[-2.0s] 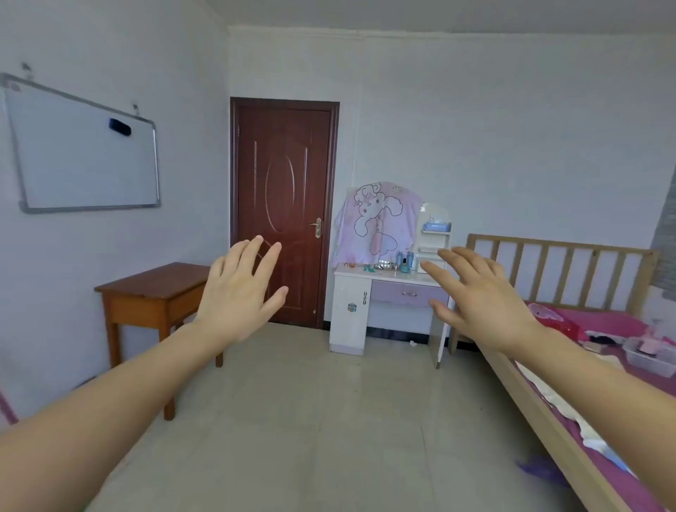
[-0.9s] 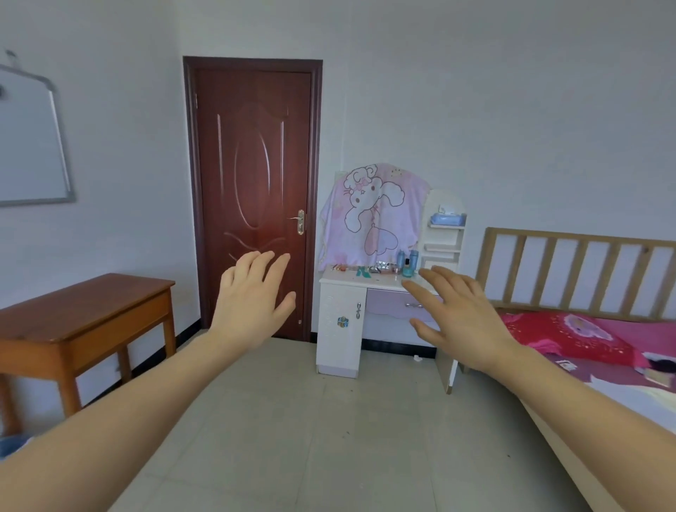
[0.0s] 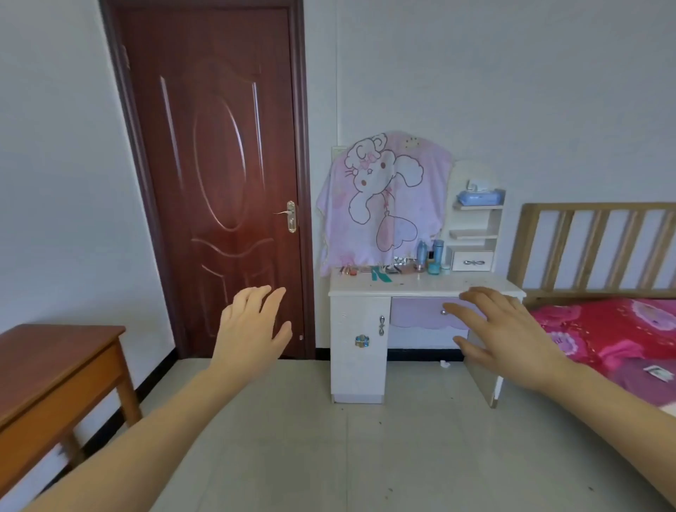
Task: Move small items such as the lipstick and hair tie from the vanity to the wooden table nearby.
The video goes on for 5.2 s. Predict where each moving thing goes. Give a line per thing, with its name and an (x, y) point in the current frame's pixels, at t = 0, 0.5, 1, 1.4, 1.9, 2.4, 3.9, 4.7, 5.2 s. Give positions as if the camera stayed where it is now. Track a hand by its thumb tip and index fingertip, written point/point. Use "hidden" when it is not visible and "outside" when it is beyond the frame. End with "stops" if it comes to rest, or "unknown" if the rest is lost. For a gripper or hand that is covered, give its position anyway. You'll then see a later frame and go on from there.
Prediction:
maroon and pink lipstick tubes: (344, 270) (344, 270) (344, 270) (344, 270) (344, 270) (344, 270) (342, 270) (342, 266) (309, 261)
gold tube and scrunchie hair tie: (353, 269) (353, 269) (353, 269) (353, 269) (353, 269) (353, 269) (349, 268) (355, 262) (323, 258)
left hand: (286, 322)/(276, 295) (325, 281)/(321, 260) (306, 244)/(302, 233) (332, 256)/(327, 254) (339, 270)/(334, 267) (333, 274)/(330, 272) (341, 272)/(337, 272) (343, 271)/(341, 268) (313, 265)/(312, 264)
right hand: (455, 334)/(449, 301) (419, 263)/(419, 250) (371, 249)/(370, 239) (380, 262)/(382, 258) (367, 264)/(368, 263) (350, 269)/(352, 268) (348, 269)/(352, 270) (355, 261)/(357, 261) (325, 259)/(324, 258)

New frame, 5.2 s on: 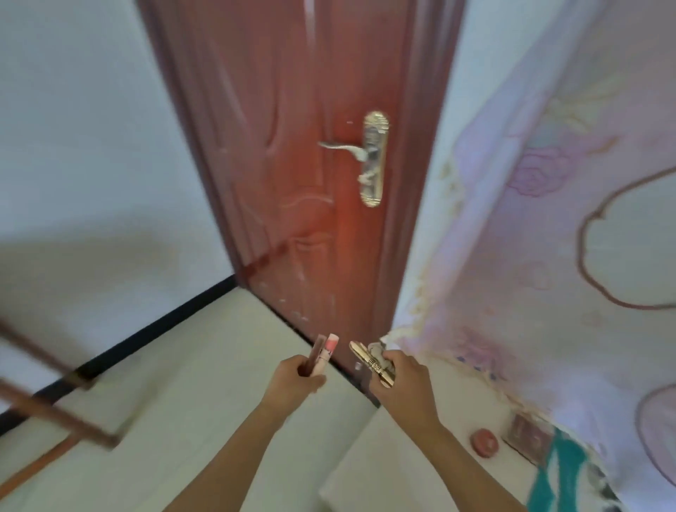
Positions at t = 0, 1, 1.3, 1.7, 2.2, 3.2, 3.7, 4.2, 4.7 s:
maroon and pink lipstick tubes: (320, 355) hidden hidden hidden hidden outside outside outside outside
gold tube and scrunchie hair tie: (374, 361) outside hidden outside outside outside outside outside outside
right hand: (376, 372)/(381, 360) outside unknown

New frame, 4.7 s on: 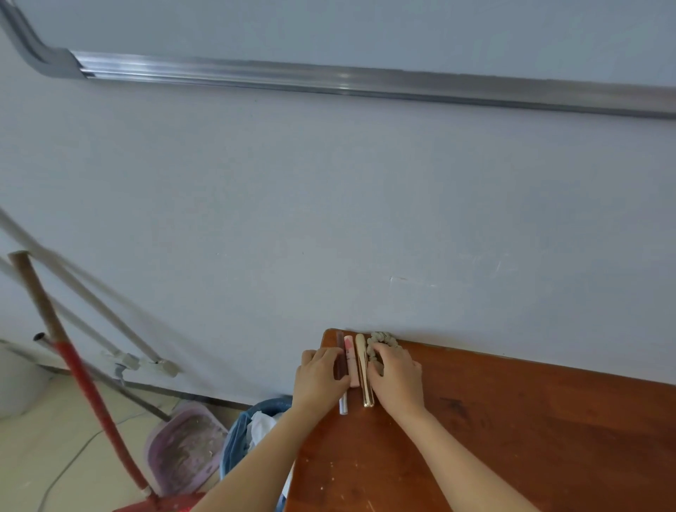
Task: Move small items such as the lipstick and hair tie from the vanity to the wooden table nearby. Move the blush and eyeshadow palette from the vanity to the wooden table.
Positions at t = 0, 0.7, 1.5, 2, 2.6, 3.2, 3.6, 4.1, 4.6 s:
left hand: (344, 369)/(341, 342) (334, 390)/(331, 365) outside unknown
right hand: (371, 357)/(369, 337) (386, 387)/(383, 359) outside unknown

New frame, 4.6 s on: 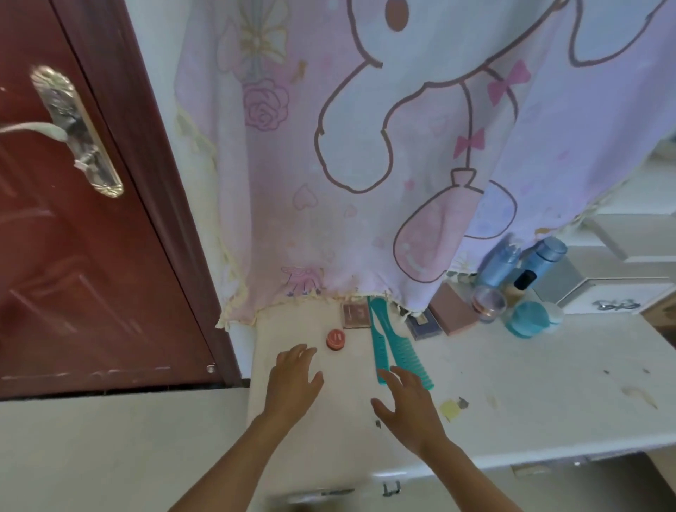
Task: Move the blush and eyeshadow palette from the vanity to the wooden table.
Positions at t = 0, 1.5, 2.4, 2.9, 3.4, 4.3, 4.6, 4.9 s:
round pink blush pot: (336, 339) (259, 381) outside hidden hidden hidden hidden hidden
small square eyeshadow palette: (356, 315) (326, 333) outside hidden hidden hidden hidden hidden
left hand: (319, 364)/(313, 338) (272, 386)/(250, 367) outside unknown
right hand: (370, 394)/(376, 363) (327, 346)/(312, 315) outside unknown

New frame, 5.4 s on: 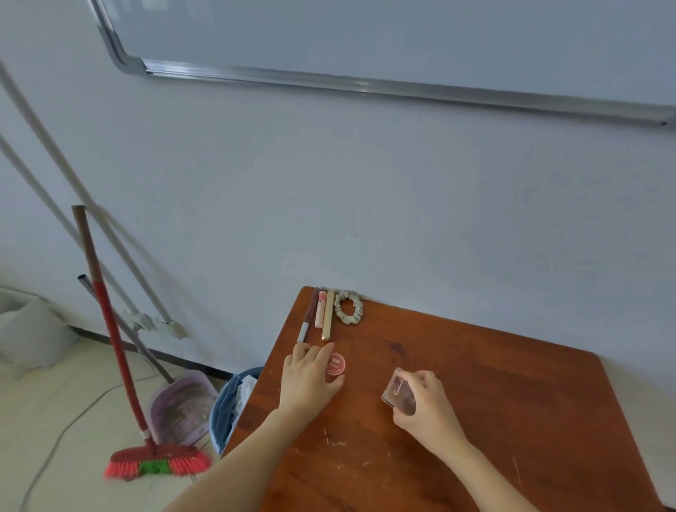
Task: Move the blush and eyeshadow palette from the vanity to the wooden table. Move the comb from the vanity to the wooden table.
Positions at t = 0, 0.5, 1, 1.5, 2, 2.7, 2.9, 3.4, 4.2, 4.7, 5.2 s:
round pink blush pot: (335, 364) (344, 336) stops
small square eyeshadow palette: (399, 392) (379, 327) (371, 313) stops
left hand: (344, 361)/(331, 329) (354, 361)/(343, 339) (345, 347)/(333, 335) (338, 345)/(330, 326) (355, 413)/(361, 394) unknown
right hand: (392, 404)/(394, 363) (374, 342)/(373, 312) (368, 342)/(367, 317) (382, 354)/(385, 321) (386, 499)/(414, 459) unknown

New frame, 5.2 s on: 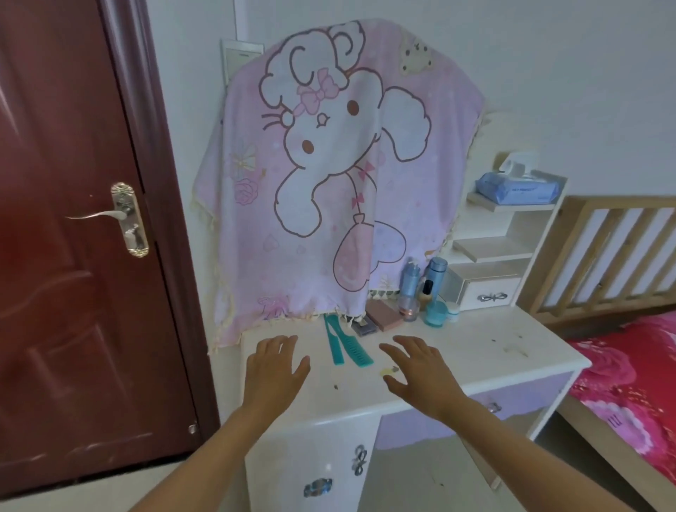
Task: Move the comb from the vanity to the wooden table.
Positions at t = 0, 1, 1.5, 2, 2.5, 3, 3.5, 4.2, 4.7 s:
thin teal tail comb: (335, 344) (335, 344) (333, 336) (328, 334) (294, 342) (224, 413) outside hidden hidden
teal wide-tooth comb: (352, 344) (352, 344) (347, 336) (351, 335) (318, 331) (246, 374) (230, 462) hidden hidden
left hand: (311, 351)/(294, 332) (346, 355)/(332, 352) (340, 350)/(329, 349) (332, 353)/(324, 353) (300, 362)/(295, 363) (250, 437)/(239, 439) outside unknown
right hand: (383, 379)/(380, 344) (361, 383)/(363, 365) (362, 381)/(357, 359) (359, 354)/(360, 332) (337, 346)/(326, 321) (286, 378)/(255, 356) (283, 444)/(237, 431) unknown

